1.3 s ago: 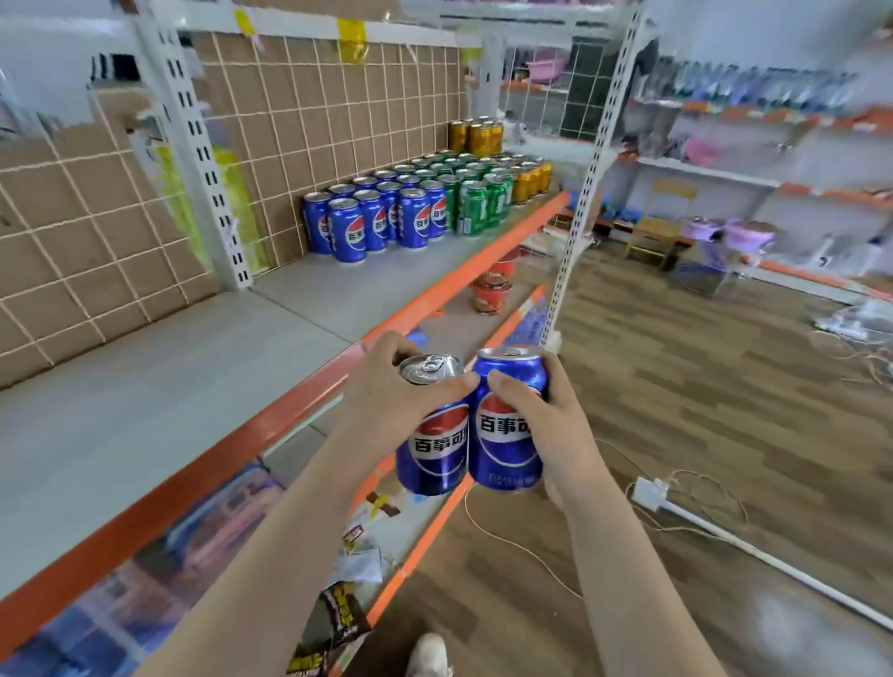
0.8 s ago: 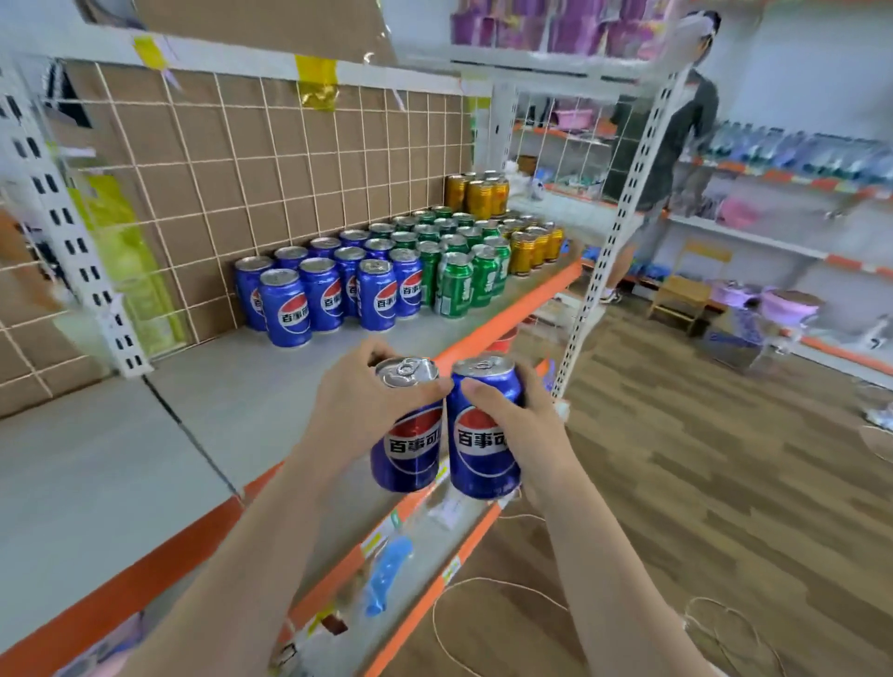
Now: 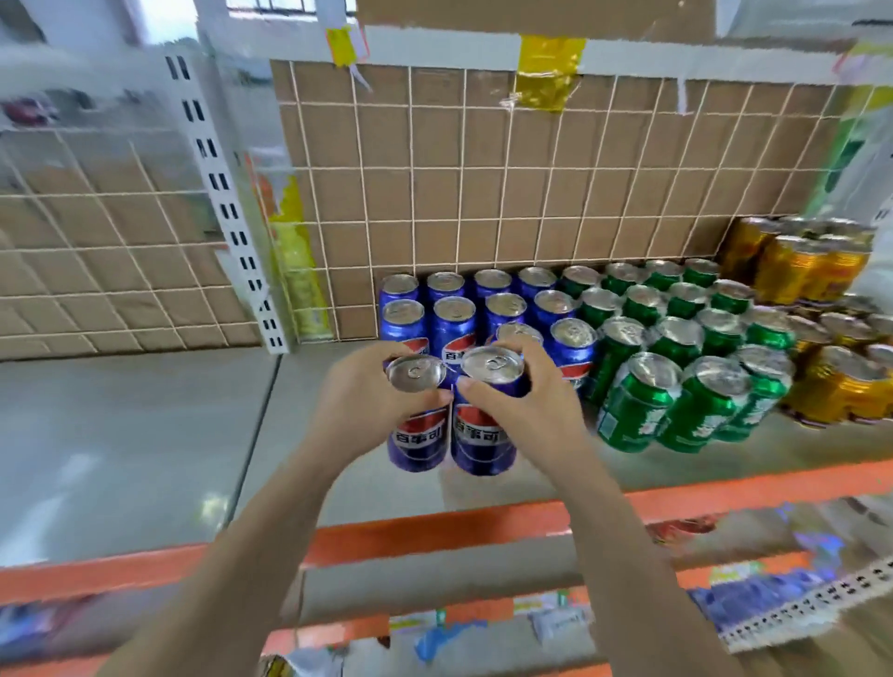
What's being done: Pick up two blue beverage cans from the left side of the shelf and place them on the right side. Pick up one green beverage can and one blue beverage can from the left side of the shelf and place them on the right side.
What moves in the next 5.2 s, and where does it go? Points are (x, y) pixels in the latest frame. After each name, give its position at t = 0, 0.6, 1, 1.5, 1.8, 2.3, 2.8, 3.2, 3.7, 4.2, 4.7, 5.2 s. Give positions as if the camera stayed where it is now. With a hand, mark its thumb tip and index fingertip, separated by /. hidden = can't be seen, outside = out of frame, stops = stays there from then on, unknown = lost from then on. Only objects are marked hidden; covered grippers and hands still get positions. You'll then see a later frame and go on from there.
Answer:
blue Pepsi can: (417, 413) (415, 368) (406, 380) stops
blue Pepsi can: (487, 412) (472, 366) (461, 369) (458, 377) (455, 375) (460, 367) stops
left hand: (460, 397)/(431, 365) (437, 353)/(417, 312) (429, 357)/(408, 321) (426, 364)/(404, 320) (433, 377)/(397, 317) (344, 410)/(293, 347) outside outside outside outside outside outside
right hand: (457, 379)/(487, 350) (453, 341)/(458, 303) (440, 352)/(448, 313) (441, 363)/(449, 311) (433, 368)/(444, 302) (368, 409)/(373, 338) (6, 574)/(15, 468) outside outside outside outside outside

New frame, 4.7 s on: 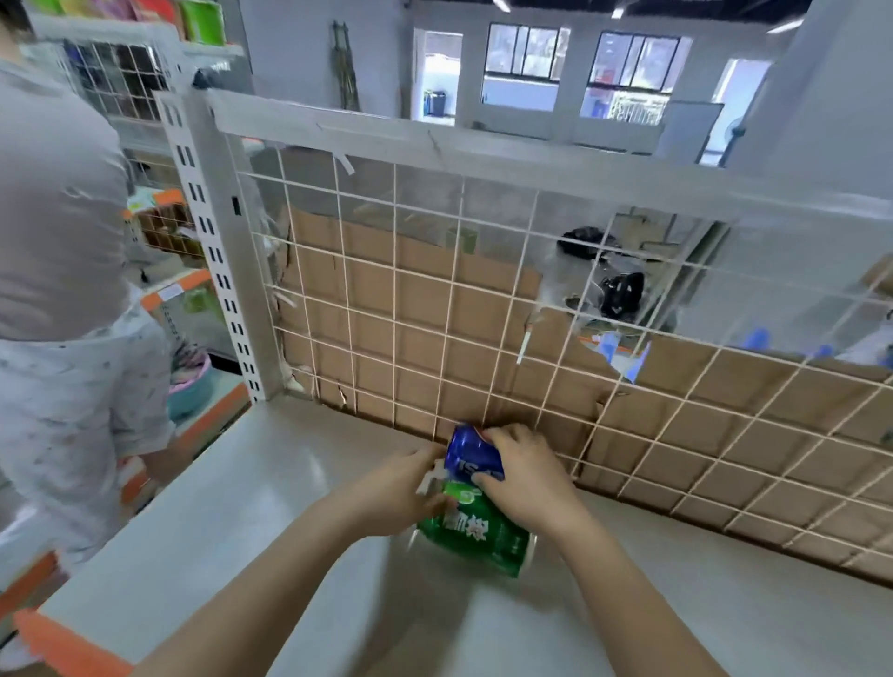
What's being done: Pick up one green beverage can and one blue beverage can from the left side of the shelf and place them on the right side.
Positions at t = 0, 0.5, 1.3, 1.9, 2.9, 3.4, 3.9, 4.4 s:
green Sprite can: (476, 528) (474, 533) (484, 564) hidden hidden hidden hidden hidden
blue Pepsi can: (481, 458) (477, 459) (574, 601) hidden hidden hidden outside outside
left hand: (456, 492)/(452, 445) (444, 541)/(452, 480) (512, 571)/(526, 490) unknown
right hand: (472, 467)/(480, 428) (452, 473)/(479, 429) (531, 544)/(588, 517) unknown

